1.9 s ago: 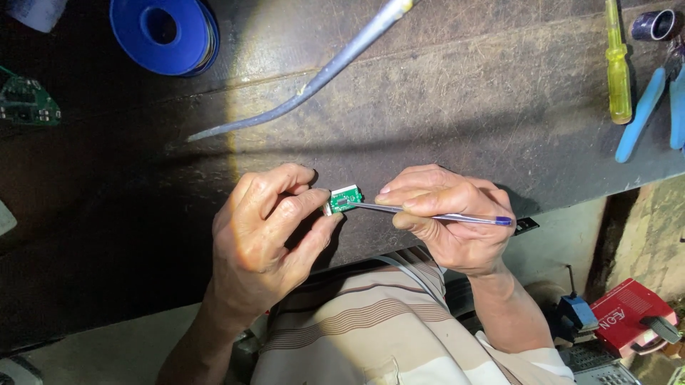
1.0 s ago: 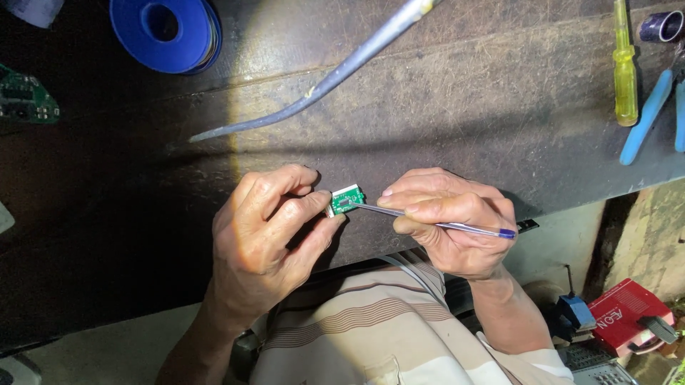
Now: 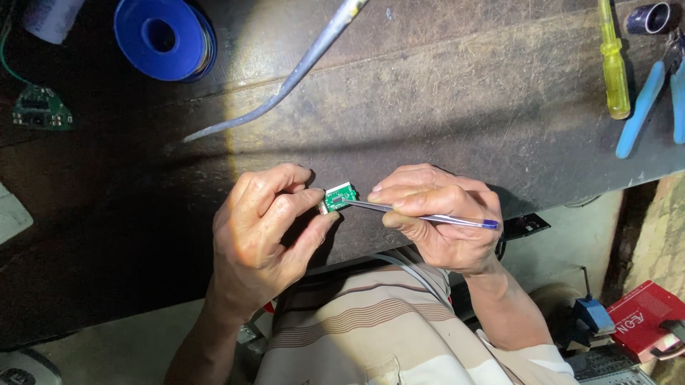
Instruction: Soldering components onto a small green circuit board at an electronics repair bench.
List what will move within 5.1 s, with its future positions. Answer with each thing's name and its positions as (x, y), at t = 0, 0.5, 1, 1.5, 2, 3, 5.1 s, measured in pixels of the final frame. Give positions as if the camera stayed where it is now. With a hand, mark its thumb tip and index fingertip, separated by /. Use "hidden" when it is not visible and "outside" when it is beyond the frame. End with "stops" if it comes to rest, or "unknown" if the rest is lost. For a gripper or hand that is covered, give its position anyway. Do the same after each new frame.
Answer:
metal tweezers with blue end: (424, 214) (424, 213) (427, 209) (427, 210) (427, 209) (483, 124) (483, 124)
yellow tester screwdriver: (612, 57) (612, 57) (612, 57) (612, 57) (612, 57) (612, 57) outside
left hand: (336, 206)/(320, 196) (335, 207)/(319, 197) (335, 208)/(319, 197) (335, 206)/(319, 198) (335, 208)/(321, 197) (336, 224)/(319, 211) outside
right hand: (385, 220)/(402, 207) (389, 220)/(402, 205) (395, 217)/(399, 206) (389, 216)/(401, 202) (388, 216)/(403, 201) (510, 88)/(543, 77) unknown

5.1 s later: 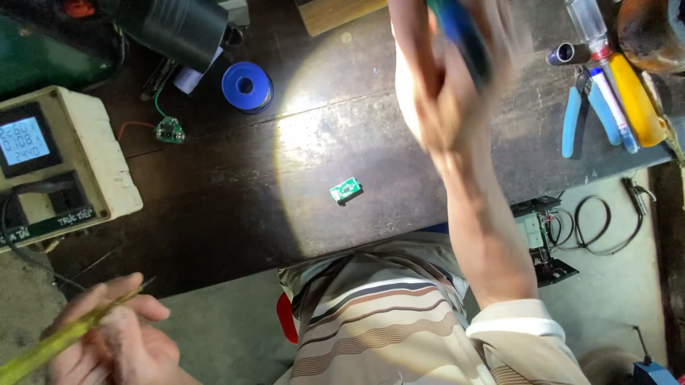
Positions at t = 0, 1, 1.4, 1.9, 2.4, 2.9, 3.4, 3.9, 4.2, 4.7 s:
yellow tester screwdriver: (66, 337) (61, 120) outside outside (163, 47) (172, 147) (178, 175) (188, 181) (199, 182) (209, 178)
black work lamp: (177, 27) (177, 27) outside outside outside stops
left hand: (117, 304)/(105, 286) (150, 107)/(157, 97) outside outside (230, 33)/(220, 7) (207, 141)/(213, 124) (213, 176)/(217, 154) (222, 184)/(227, 160) (219, 193)/(236, 163) (214, 181)/(237, 158)

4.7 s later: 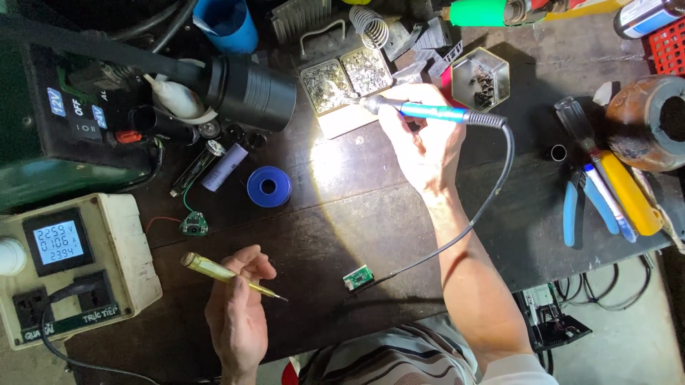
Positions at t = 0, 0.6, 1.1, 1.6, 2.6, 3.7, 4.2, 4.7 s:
yellow tester screwdriver: (230, 277) (216, 281) (261, 148) (284, 208) (330, 325) stops
blue soldering iron: (420, 110) (425, 118) (491, 248) (471, 290) (485, 275) (485, 275) (469, 278) (475, 283)
left hand: (235, 280)/(256, 252) (231, 276)/(240, 249) (152, 187)/(174, 155) unknown
right hand: (382, 105)/(388, 97) (391, 107)/(397, 102) (477, 237)/(469, 220) (443, 291)/(455, 277) (466, 275)/(447, 272) (459, 274)/(440, 274) (432, 279)/(432, 267) (437, 280)/(435, 271)

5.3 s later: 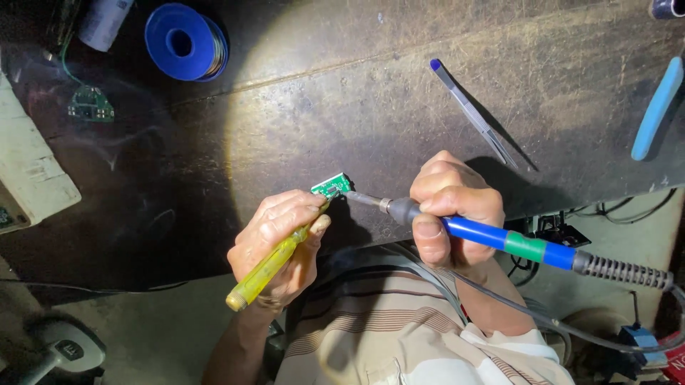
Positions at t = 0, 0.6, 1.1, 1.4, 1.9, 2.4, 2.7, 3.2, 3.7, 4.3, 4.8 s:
blue soldering iron: (487, 235) (484, 230) (480, 237) (478, 241) (478, 245) (477, 248) (476, 250) (474, 256) stops
right hand: (419, 216)/(423, 201) (416, 217)/(418, 209) (414, 217)/(419, 202) (409, 221)/(412, 216) (411, 226)/(412, 220) (410, 228)/(414, 216) (409, 231)/(413, 225) (407, 233)/(415, 223) (408, 234)/(410, 231) stops

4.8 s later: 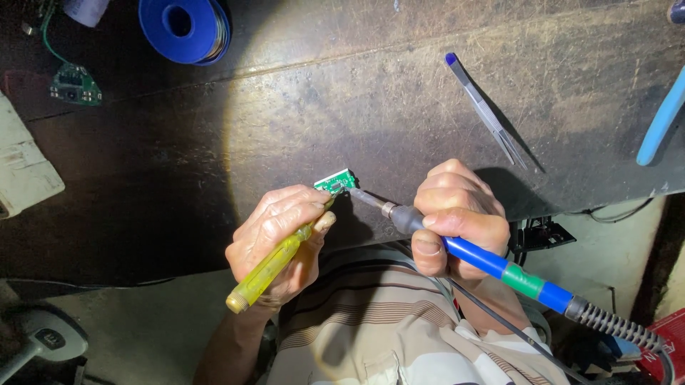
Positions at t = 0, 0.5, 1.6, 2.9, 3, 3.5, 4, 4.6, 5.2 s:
yellow tester screwdriver: (277, 259) (277, 256) (308, 248) (263, 159) stops
blue soldering iron: (486, 261) (487, 260) (543, 252) (529, 239) (506, 221) (477, 217) (467, 221) (485, 202) (448, 197)
blue solder wire spool: (183, 24) (183, 24) (183, 24) (210, 25) (275, 63) (360, 136) (389, 157) (353, 118) (352, 120)
left hand: (332, 215)/(327, 211) (331, 214)/(326, 210) (330, 218)/(324, 209) (270, 30)/outside (312, 21)/(282, 49) (348, 78)/(400, 149) (422, 199)/(415, 125) (356, 132)/(363, 77) (357, 124)/(332, 119)
right hand: (415, 236)/(417, 229) (415, 233)/(416, 228) (488, 230)/(491, 216) (496, 194)/(509, 199) (482, 188)/(487, 170) (415, 212)/(456, 226) (410, 193)/(440, 178) (425, 163)/(460, 182) (403, 161)/(413, 191)

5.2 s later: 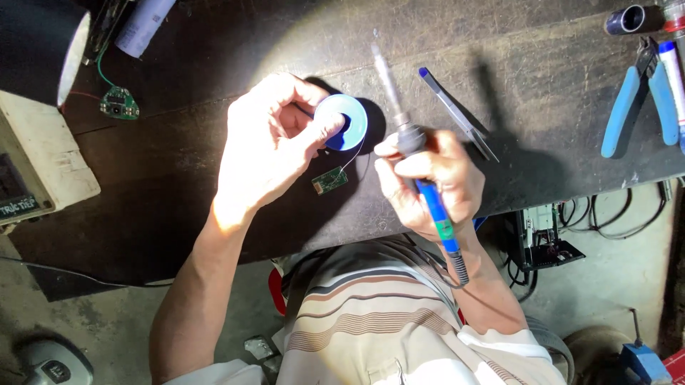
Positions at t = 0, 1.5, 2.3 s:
blue soldering iron: (423, 180) (392, 144) (399, 140)
left hand: (341, 119)/(321, 117) (350, 161)/(333, 175) (347, 161)/(342, 171)
right hand: (383, 151)/(392, 176) (350, 142)/(376, 112) (352, 143)/(378, 110)

